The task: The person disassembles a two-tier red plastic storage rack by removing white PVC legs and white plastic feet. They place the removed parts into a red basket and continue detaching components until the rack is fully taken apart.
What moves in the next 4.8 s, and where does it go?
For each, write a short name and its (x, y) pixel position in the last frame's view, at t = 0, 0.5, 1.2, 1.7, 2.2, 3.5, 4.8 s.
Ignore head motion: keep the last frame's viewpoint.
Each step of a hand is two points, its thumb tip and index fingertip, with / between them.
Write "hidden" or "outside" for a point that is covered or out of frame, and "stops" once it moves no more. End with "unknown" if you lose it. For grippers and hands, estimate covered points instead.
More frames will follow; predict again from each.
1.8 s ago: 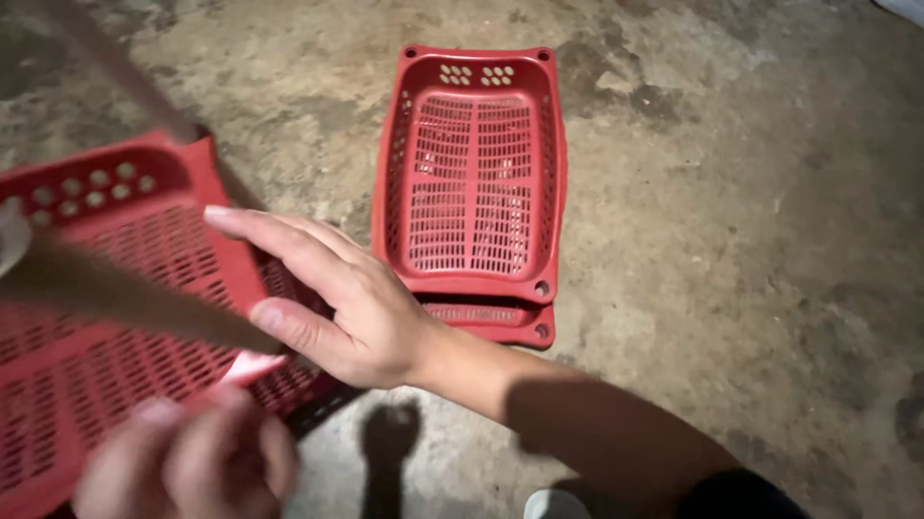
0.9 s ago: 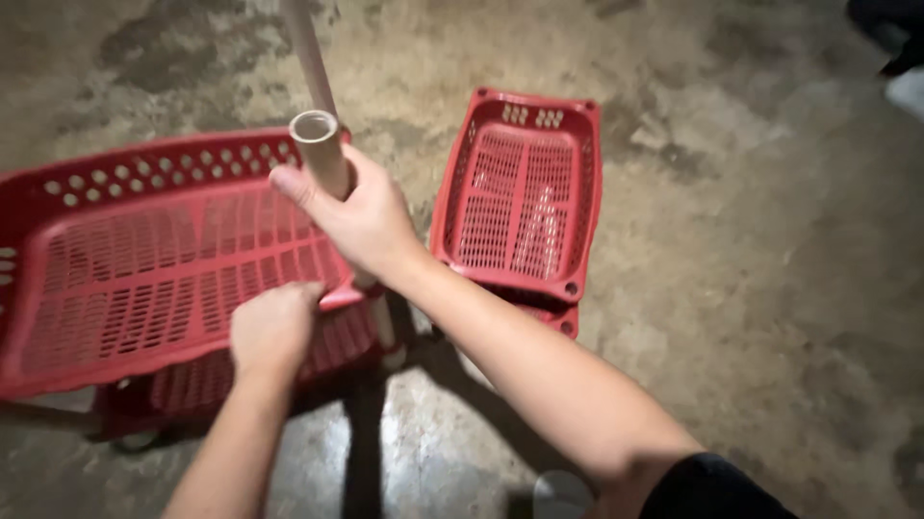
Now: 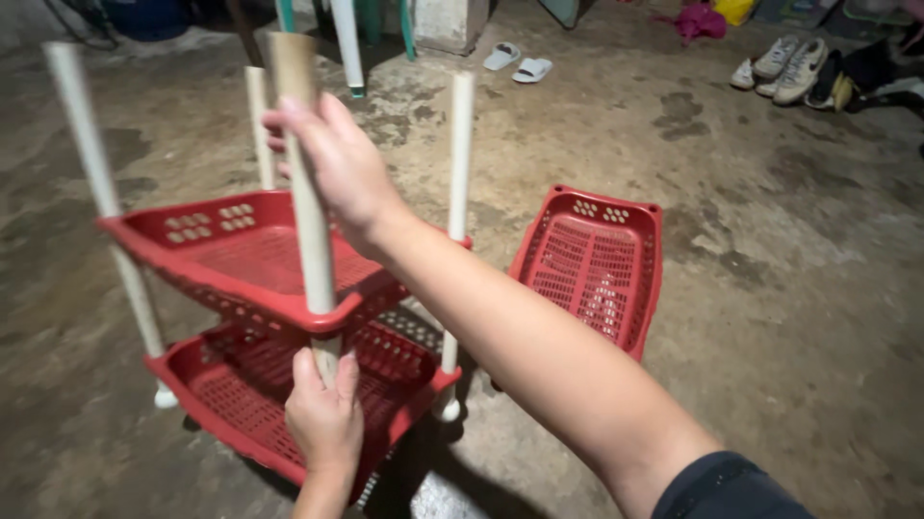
red plastic two-tier rack: (282, 310) (349, 317) (367, 337) (372, 322) (369, 321) (382, 297) (385, 300)
white PVC leg: (308, 180) (279, 190) (260, 180) (281, 231) (297, 231) (302, 212) (275, 227)
white PVC leg: (461, 156) (491, 151) (502, 145) (507, 164) (507, 161) (515, 165) (502, 171)
white PVC leg: (261, 130) (322, 82) (358, 120) (355, 115) (347, 103) (360, 108) (348, 115)
left hand: (351, 356)/(326, 360) (342, 365)/(328, 372) (333, 356)/(330, 350) (363, 373)/(350, 377) (367, 369)/(358, 372) (377, 359)/(353, 351) (367, 373)/(353, 369)
right hand: (288, 101)/(277, 105) (246, 95)/(253, 126) (168, 92)/(224, 136) (210, 169)/(229, 182) (222, 151)/(259, 184) (241, 213)/(305, 194) (232, 221)/(288, 183)

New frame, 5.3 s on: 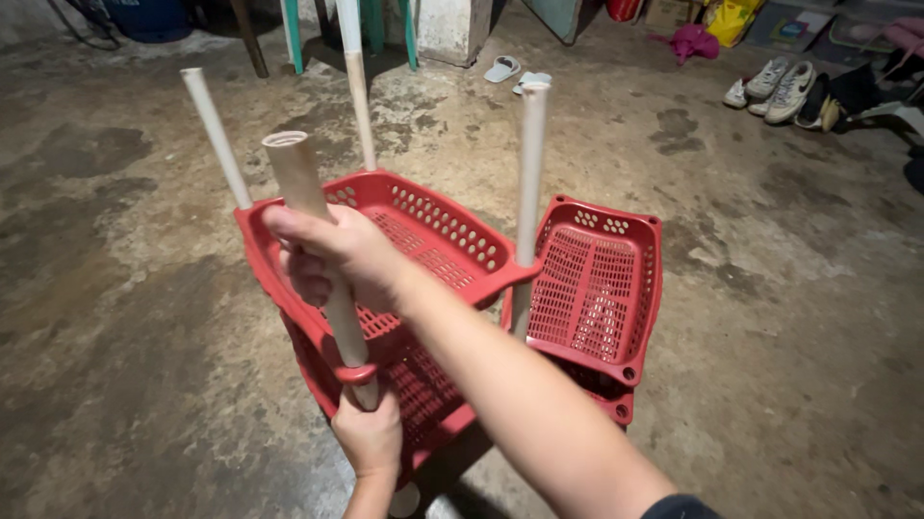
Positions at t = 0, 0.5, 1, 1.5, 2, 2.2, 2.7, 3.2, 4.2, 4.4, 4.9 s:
red plastic two-tier rack: (393, 310) (390, 299) (389, 304) (378, 297) (369, 302) (358, 300) (350, 317) stops
white PVC leg: (325, 259) (301, 248) (308, 261) (307, 265) (317, 284) (334, 289) (383, 249) (494, 228) (580, 286) (576, 297) (543, 284)
white PVC leg: (530, 176) (522, 167) (524, 179) (515, 182) (512, 248) (511, 268) (518, 248) stops
white PVC leg: (361, 112) (360, 110) (362, 112) (351, 109) (359, 108) (367, 107) (381, 116) stops
left hand: (386, 379)/(372, 373) (381, 378)/(367, 376) (377, 380)/(365, 382) (378, 381)/(359, 379) (358, 410)/(347, 402) (358, 419)/(322, 411) (430, 333)/(392, 294) (566, 329)/(549, 287) (618, 312)/(599, 295) (611, 316)/(594, 299) (595, 361)/(573, 332)
right hand: (262, 205)/(292, 245) (285, 275)/(312, 237) (279, 303)/(316, 250) (302, 304)/(327, 263) (334, 322)/(326, 270) (353, 321)/(344, 267) (407, 283)/(405, 243) (553, 296)/(562, 240) (608, 302)/(612, 288) (598, 305)/(610, 294) (600, 293)/(606, 270)

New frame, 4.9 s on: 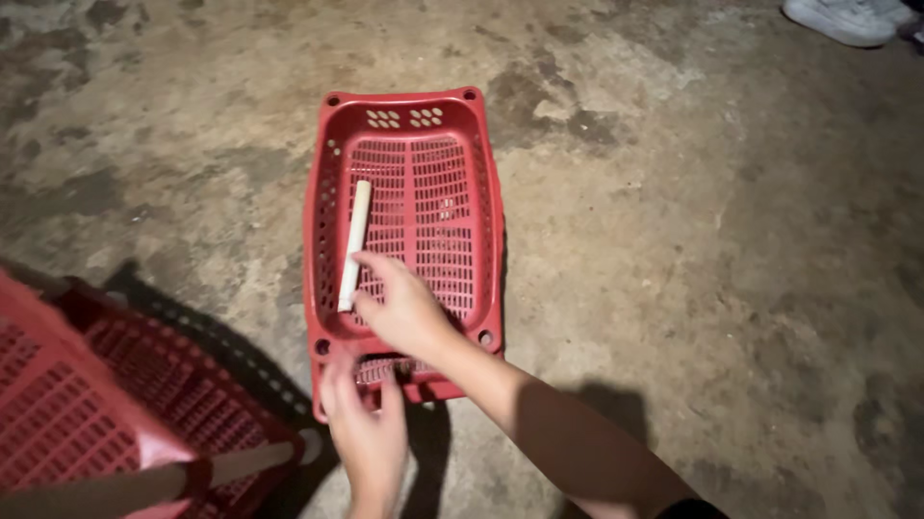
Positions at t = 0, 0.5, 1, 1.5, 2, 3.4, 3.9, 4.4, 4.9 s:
red plastic two-tier rack: (108, 404) (108, 404) outside outside outside outside outside outside outside
left hand: (389, 378)/(347, 352) outside outside outside outside outside outside outside outside
right hand: (356, 295)/(356, 250) outside/(57, 461) outside outside unknown

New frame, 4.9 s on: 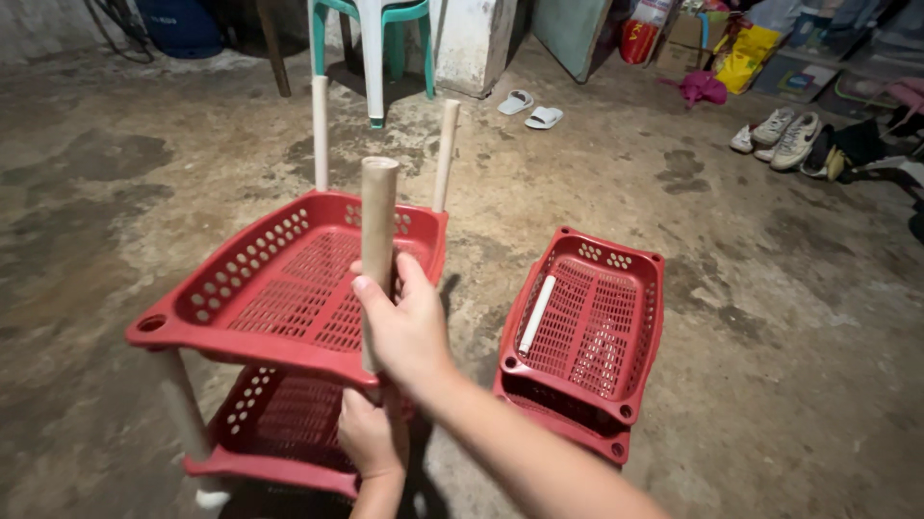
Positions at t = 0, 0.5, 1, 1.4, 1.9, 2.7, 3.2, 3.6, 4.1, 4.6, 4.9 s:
white PVC leg: (377, 267) (360, 281) (364, 271) (375, 263) (357, 279) (365, 264) (380, 270) (402, 254) (459, 278) (536, 337) (559, 356)
white PVC leg: (445, 156) (435, 157) (436, 153) (443, 152) (437, 156) (430, 156) (430, 180) stops
left hand: (395, 378)/(368, 392) (384, 389)/(357, 391) (395, 381)/(368, 385) (396, 382)/(372, 392) (393, 387)/(359, 389) (382, 417)/(350, 412) (371, 461)/(359, 446) (413, 361)/(384, 331) (494, 341)/(482, 330) (565, 388)/(550, 354) (588, 388)/(568, 360)
right hand: (353, 278)/(360, 266) (322, 273)/(338, 268) (329, 271)/(342, 291) (337, 311)/(377, 289) (326, 333)/(363, 296) (359, 320)/(349, 292) (378, 325)/(377, 305) (401, 309)/(401, 285) (489, 325)/(486, 305) (564, 350)/(559, 344) (577, 363)/(574, 352)

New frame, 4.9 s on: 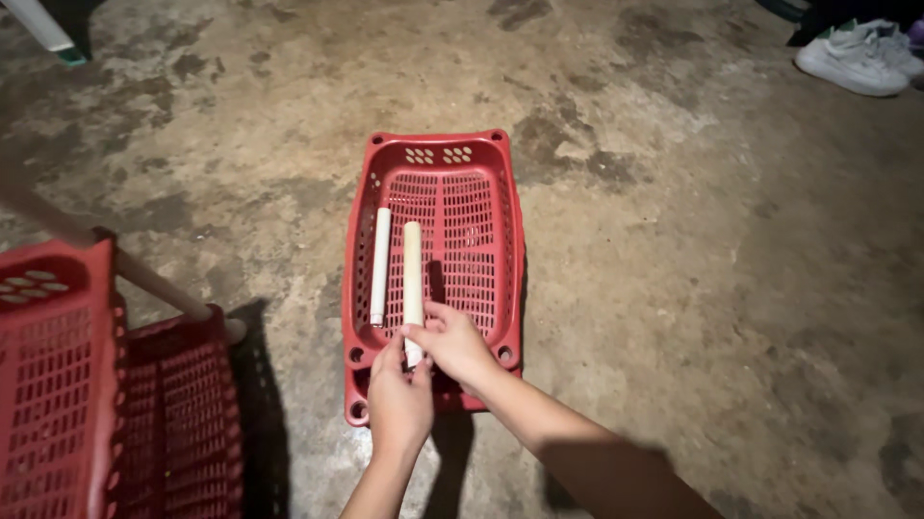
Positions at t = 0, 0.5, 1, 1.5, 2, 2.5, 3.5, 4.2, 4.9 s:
red plastic two-tier rack: (87, 396) (87, 396) (39, 441) (30, 454) (10, 501) outside (84, 436) (83, 409) (78, 413)
white PVC leg: (413, 291) (384, 287) stops
white PVC leg: (36, 209) (36, 209) outside (69, 202) (58, 432) outside outside outside outside
left hand: (426, 359)/(396, 329) (411, 357)/(369, 314) (129, 410)/(58, 377) outside/(69, 468) outside outside outside outside outside
right hand: (407, 329)/(405, 309) (398, 332)/(400, 283) (259, 399)/(216, 348) (133, 447)/(66, 396) outside outside unknown

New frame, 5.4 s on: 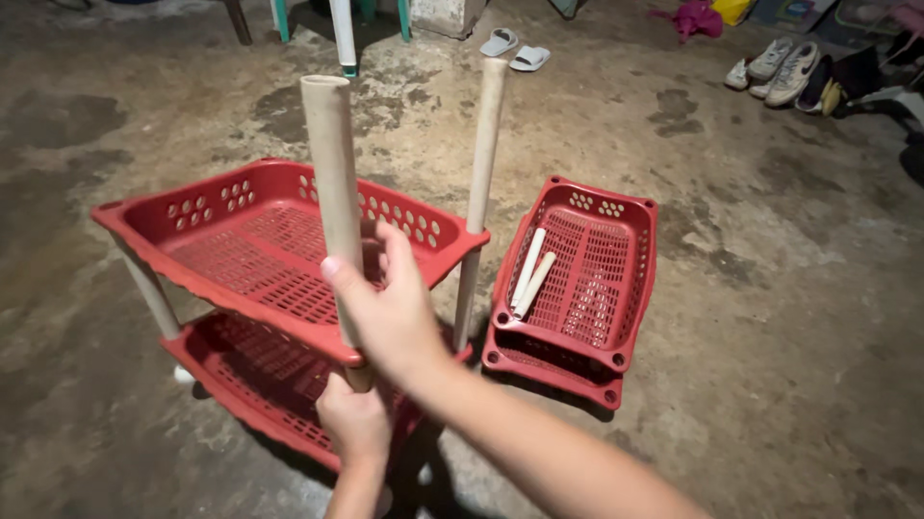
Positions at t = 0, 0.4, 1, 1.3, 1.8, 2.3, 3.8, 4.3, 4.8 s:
red plastic two-tier rack: (289, 288) (281, 295) (281, 294) (282, 293) (273, 294) (277, 301) (283, 330) stops
white PVC leg: (339, 213) (322, 228) (329, 235) (334, 240) (319, 245) (311, 252) (466, 225) (565, 264) (592, 287)
left hand: (377, 366)/(366, 373) (384, 364)/(366, 366) (386, 379)/(369, 378) (374, 371)/(363, 374) (372, 370)/(359, 369) (373, 381)/(363, 386) (475, 389)/(443, 362) (565, 330)/(553, 314) (598, 341)/(573, 301)
right hand: (328, 268)/(338, 239) (288, 276)/(303, 288) (292, 286)/(326, 263) (296, 295)/(317, 275) (315, 322)/(322, 296) (319, 354)/(340, 321) (459, 301)/(467, 259) (551, 306)/(560, 282) (578, 315)/(591, 294)

